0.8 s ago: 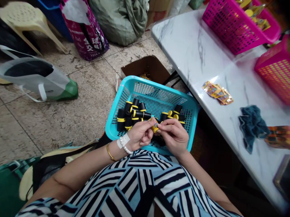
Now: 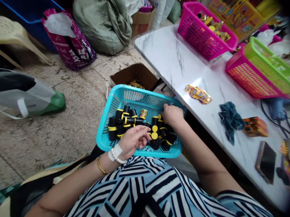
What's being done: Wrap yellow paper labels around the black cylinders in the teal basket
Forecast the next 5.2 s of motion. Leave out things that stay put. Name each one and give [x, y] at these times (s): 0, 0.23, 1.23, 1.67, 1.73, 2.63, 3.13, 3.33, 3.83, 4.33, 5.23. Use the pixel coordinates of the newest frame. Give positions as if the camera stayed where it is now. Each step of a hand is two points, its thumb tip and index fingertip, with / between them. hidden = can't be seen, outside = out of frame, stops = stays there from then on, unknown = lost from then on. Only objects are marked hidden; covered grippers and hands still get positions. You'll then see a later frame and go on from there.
yellow printed label: hidden hidden [145, 123] [143, 134] [144, 131] [146, 128] [145, 126] [139, 131] [140, 127] [136, 126] [144, 125]
left hand: [150, 129]/[150, 131] [148, 128]/[147, 131] [147, 126]/[146, 127] [144, 126]/[141, 121] [141, 124]/[138, 121] [137, 127]/[135, 125] [142, 130]/[141, 130] [139, 128]/[137, 130] [138, 127]/[134, 129] [135, 124]/[132, 127] [143, 124]/[143, 125]
right hand: [163, 112]/[166, 109] [163, 111]/[166, 106] [148, 132]/[144, 130] [145, 127]/[147, 134] [147, 125]/[150, 133] [151, 126]/[149, 131] [144, 130]/[143, 133] [169, 122]/[168, 118] [186, 121]/[189, 113] [158, 121]/[154, 121] [155, 129]/[152, 119]

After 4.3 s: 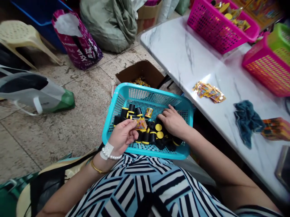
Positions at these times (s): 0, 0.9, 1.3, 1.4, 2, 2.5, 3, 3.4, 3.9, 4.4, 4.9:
black cylinder with yellow cap: hidden [163, 124] [158, 127] [159, 128] [161, 129] [154, 129] [152, 128] [150, 129] [149, 131] [151, 132] [163, 111]
yellow printed label: [141, 124] [150, 123] [149, 126] [150, 127] [152, 127] [151, 129] [148, 128] [148, 129] [148, 131] [149, 130] [163, 111]
left hand: [140, 123]/[137, 125] [149, 123]/[148, 123] [149, 124]/[149, 127] [149, 124]/[149, 127] [153, 128]/[151, 123] [156, 130]/[155, 126] [152, 125]/[151, 128] [156, 133]/[155, 128] [153, 129]/[150, 132] [155, 131]/[150, 136] [148, 125]/[149, 125]
right hand: [163, 119]/[160, 120] [161, 128]/[158, 118] [156, 131]/[154, 122] [156, 132]/[154, 124] [157, 134]/[156, 123] [159, 139]/[160, 130] [155, 136]/[156, 129] [153, 134]/[154, 130] [152, 135]/[152, 131] [154, 137]/[154, 132] [219, 106]/[228, 97]

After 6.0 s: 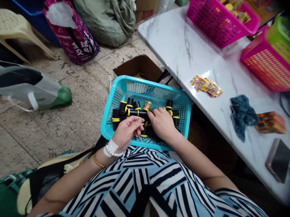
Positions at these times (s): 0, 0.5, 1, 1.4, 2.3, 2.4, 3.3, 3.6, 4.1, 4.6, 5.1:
black cylinder with yellow cap: hidden hidden [155, 114] [149, 123] hidden hidden hidden hidden hidden hidden hidden
yellow printed label: hidden hidden hidden [219, 87] [177, 101] [154, 115] [155, 122] [153, 121] [142, 116] [138, 119] [145, 121]
left hand: [143, 120]/[144, 122] [144, 119]/[144, 121] [152, 123]/[147, 116] [149, 125]/[147, 119] [150, 119]/[148, 118] [155, 118]/[153, 122] [148, 123]/[150, 127] [147, 124]/[151, 125] [140, 118]/[136, 121] [138, 118]/[136, 118] [145, 118]/[143, 120]
right hand: [152, 118]/[152, 117] [149, 119]/[149, 119] [157, 113]/[160, 114] [214, 95]/[212, 93] [180, 105]/[178, 103] [159, 120]/[155, 118] [160, 117]/[160, 126] [157, 120]/[156, 124] [149, 118]/[149, 112] [150, 137]/[151, 132] [160, 126]/[160, 115]

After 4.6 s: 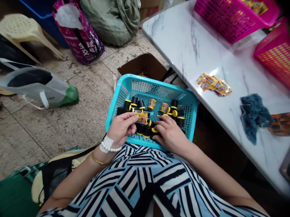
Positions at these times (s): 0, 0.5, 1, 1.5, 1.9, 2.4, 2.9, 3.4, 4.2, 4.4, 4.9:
black cylinder with yellow cap: hidden [165, 118] [159, 120] [158, 122] [158, 125] [169, 143] [180, 156] [179, 165] [164, 153] [163, 156] [158, 149]
yellow printed label: [142, 118] [149, 120] [148, 119] [148, 120] [147, 122] [151, 131] [158, 143] [154, 141] [148, 149] [145, 145] [154, 147]
left hand: [141, 117]/[139, 117] [148, 117]/[146, 119] [147, 116]/[145, 117] [146, 116]/[145, 119] [145, 116]/[146, 119] [150, 131]/[146, 130] [155, 145]/[147, 138] [149, 136]/[147, 136] [155, 159]/[150, 138] [160, 158]/[153, 136] [156, 143]/[151, 134]
right hand: [154, 136]/[155, 131] [164, 125]/[164, 114] [158, 122]/[161, 116] [156, 127]/[161, 120] [157, 130]/[161, 122] [165, 145]/[172, 136] [174, 159]/[184, 144] [177, 161]/[183, 147] [162, 156]/[169, 142] [163, 154]/[167, 143] [163, 154]/[164, 146]

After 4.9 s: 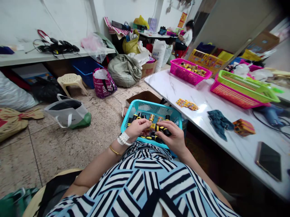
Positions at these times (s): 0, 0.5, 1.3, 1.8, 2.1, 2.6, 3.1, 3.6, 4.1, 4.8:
black cylinder with yellow cap: [155, 127] [153, 128] [149, 126] [148, 129] [148, 129] [148, 130] [156, 113] [153, 118] stops
yellow printed label: [153, 127] [151, 128] [147, 125] [147, 128] [147, 128] [147, 130] [156, 113] [153, 118] stops
yellow printed label: hidden hidden hidden hidden hidden hidden hidden [179, 104] [147, 126] [153, 125]
left hand: [153, 122]/[151, 125] [154, 124]/[153, 127] [151, 125]/[148, 127] [148, 123]/[146, 128] [146, 120]/[146, 129] [148, 122]/[146, 128] stops
right hand: [158, 132]/[158, 125] [156, 133]/[155, 127] [150, 127]/[151, 125] [148, 127]/[149, 128] [148, 130]/[148, 125] [148, 130]/[148, 128] [162, 112]/[162, 107] [178, 107]/[178, 108] [149, 131]/[147, 127] [156, 120]/[157, 130]

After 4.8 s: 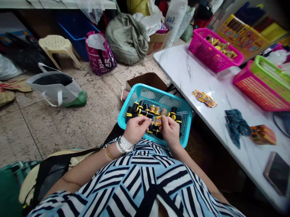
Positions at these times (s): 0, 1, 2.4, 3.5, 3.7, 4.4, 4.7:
yellow printed label: [157, 121] [143, 110] [144, 116] [147, 113] [147, 115] [149, 119] [148, 119]
left hand: [153, 120]/[152, 124] [141, 109]/[138, 111] [143, 113]/[142, 114] [143, 111]/[143, 113] [148, 115]/[148, 114] [150, 116]/[150, 120] [153, 122]/[152, 119]
right hand: [163, 117]/[162, 127] [145, 127]/[145, 120] [159, 131]/[153, 121] [153, 123]/[157, 115] [154, 127]/[159, 119] [153, 125]/[154, 118] [154, 126]/[155, 120]

